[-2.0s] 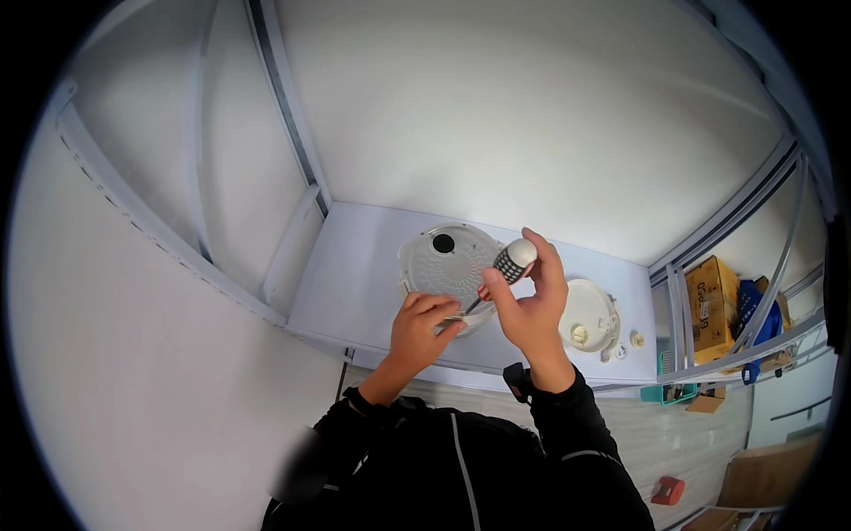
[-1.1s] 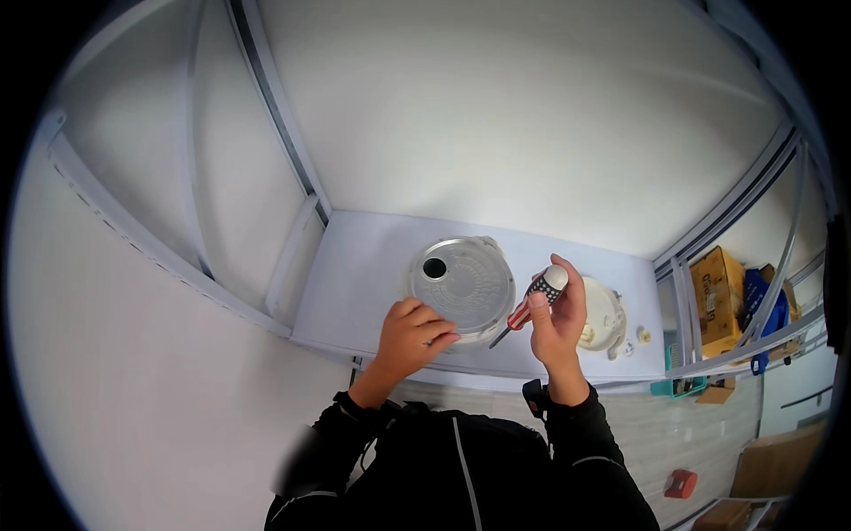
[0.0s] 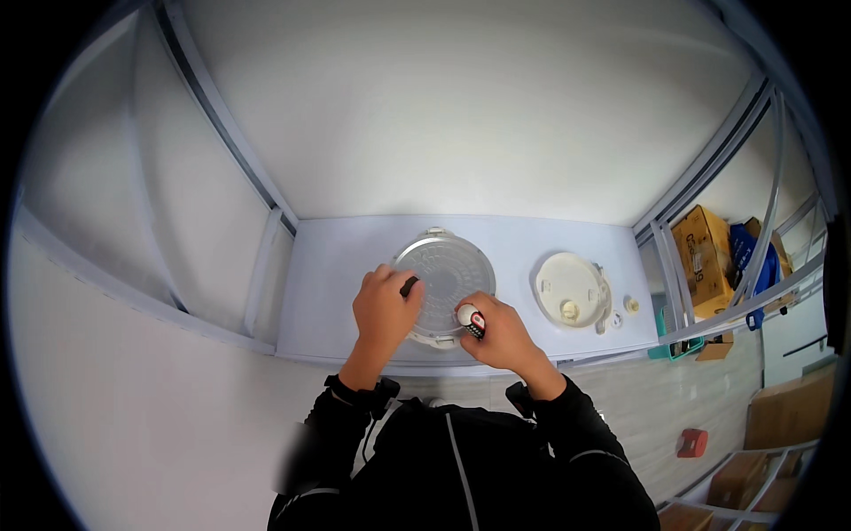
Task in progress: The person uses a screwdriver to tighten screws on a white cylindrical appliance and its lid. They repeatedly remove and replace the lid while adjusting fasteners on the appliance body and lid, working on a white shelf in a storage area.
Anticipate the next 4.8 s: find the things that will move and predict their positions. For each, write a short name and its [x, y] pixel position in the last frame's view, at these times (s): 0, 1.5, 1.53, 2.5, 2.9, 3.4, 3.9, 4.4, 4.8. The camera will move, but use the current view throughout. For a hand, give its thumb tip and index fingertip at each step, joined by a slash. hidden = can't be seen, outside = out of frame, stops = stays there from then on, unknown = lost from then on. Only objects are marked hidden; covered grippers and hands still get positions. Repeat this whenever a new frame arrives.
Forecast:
red and white screwdriver: [471, 323] [478, 316] [478, 316] [504, 319] [505, 296] [488, 291] [484, 292] [461, 289] [460, 286]
left hand: [417, 286]/[412, 278] [433, 322]/[436, 317] stops
right hand: [466, 335]/[462, 310] [467, 323]/[471, 302] [467, 323]/[471, 302] [482, 319]/[498, 295] [481, 304]/[513, 268] [464, 302]/[493, 258] [457, 306]/[484, 259] [445, 317]/[464, 244] [443, 306]/[459, 237]

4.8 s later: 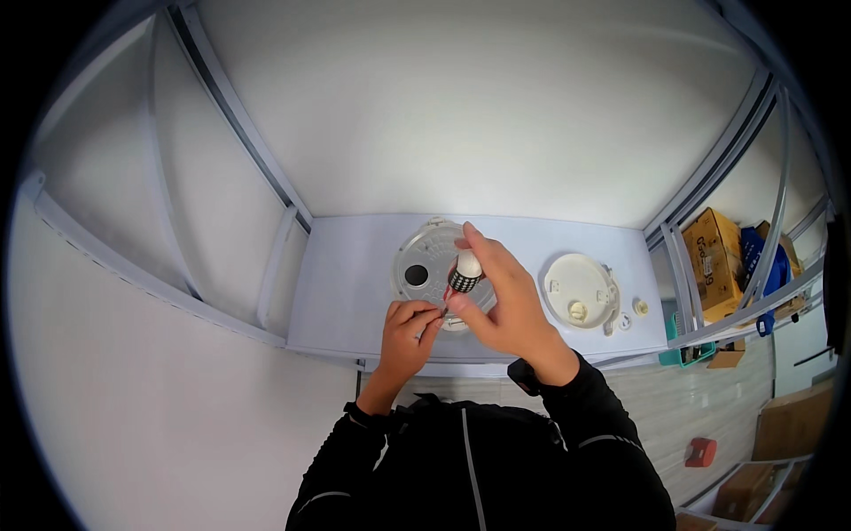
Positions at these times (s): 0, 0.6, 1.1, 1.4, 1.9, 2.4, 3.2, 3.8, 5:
red and white screwdriver: [461, 279] [461, 279] [455, 292] [468, 291] [461, 295] [446, 296] [450, 292] [455, 296] [448, 289]
right hand: [446, 298]/[461, 231] [455, 294]/[458, 241] [445, 308]/[451, 256] [458, 299]/[465, 255] [443, 307]/[459, 260] [425, 314]/[433, 264] [437, 303]/[445, 256] [442, 307]/[444, 255] [434, 299]/[444, 254]

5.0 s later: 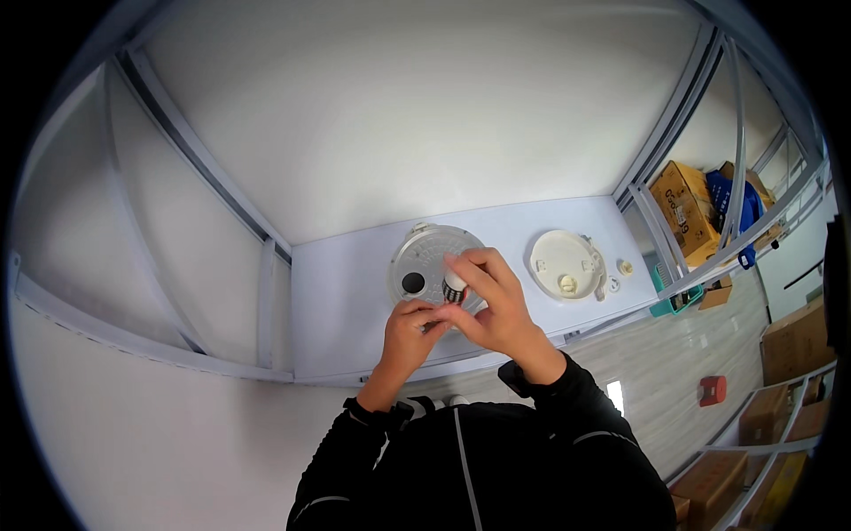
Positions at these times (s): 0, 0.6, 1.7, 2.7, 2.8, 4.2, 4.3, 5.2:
red and white screwdriver: [453, 291] [451, 287] [465, 323] [483, 312] stops
left hand: [448, 324]/[444, 316] [447, 324]/[443, 312] [444, 326]/[423, 311] [447, 320]/[434, 317] [446, 319]/[434, 317] [445, 321]/[444, 316] stops
right hand: [441, 303]/[445, 258] [439, 302]/[439, 257] [453, 326]/[450, 308] [479, 314]/[474, 303] [478, 314]/[473, 303] [472, 318]/[471, 306] stops

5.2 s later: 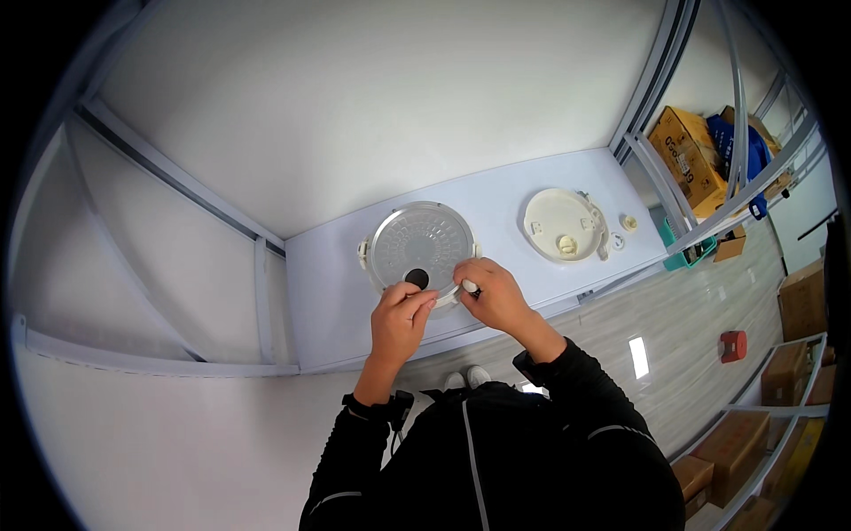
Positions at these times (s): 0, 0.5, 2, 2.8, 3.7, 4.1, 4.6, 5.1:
red and white screwdriver: [472, 289] [500, 281] [429, 274] [427, 271] [419, 274] [415, 275] [414, 276] [422, 279]
right hand: [463, 292]/[461, 281] [476, 278]/[495, 254] [420, 281]/[413, 247] [418, 287]/[406, 243] [413, 295]/[402, 244] [405, 302]/[397, 240] [407, 297]/[399, 249] [418, 298]/[404, 253]

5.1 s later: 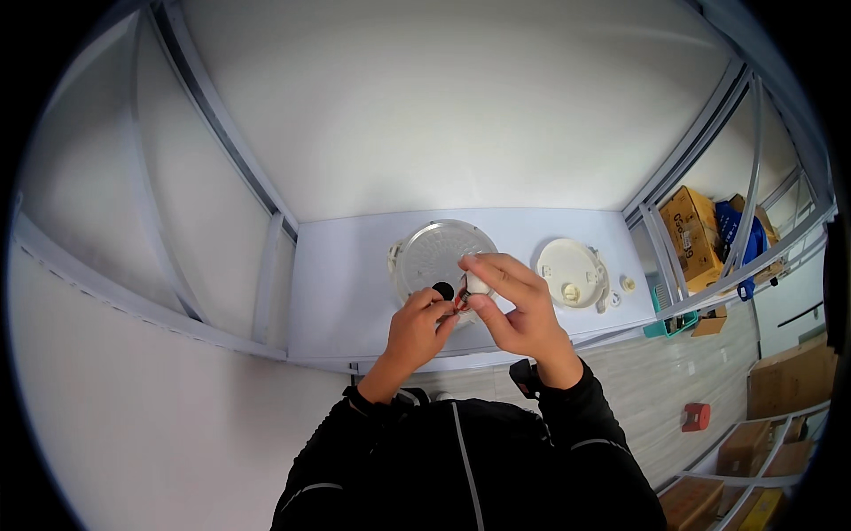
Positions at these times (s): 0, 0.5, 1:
right hand: [459, 307]/[462, 261] [470, 293]/[469, 253] [462, 298]/[473, 259]

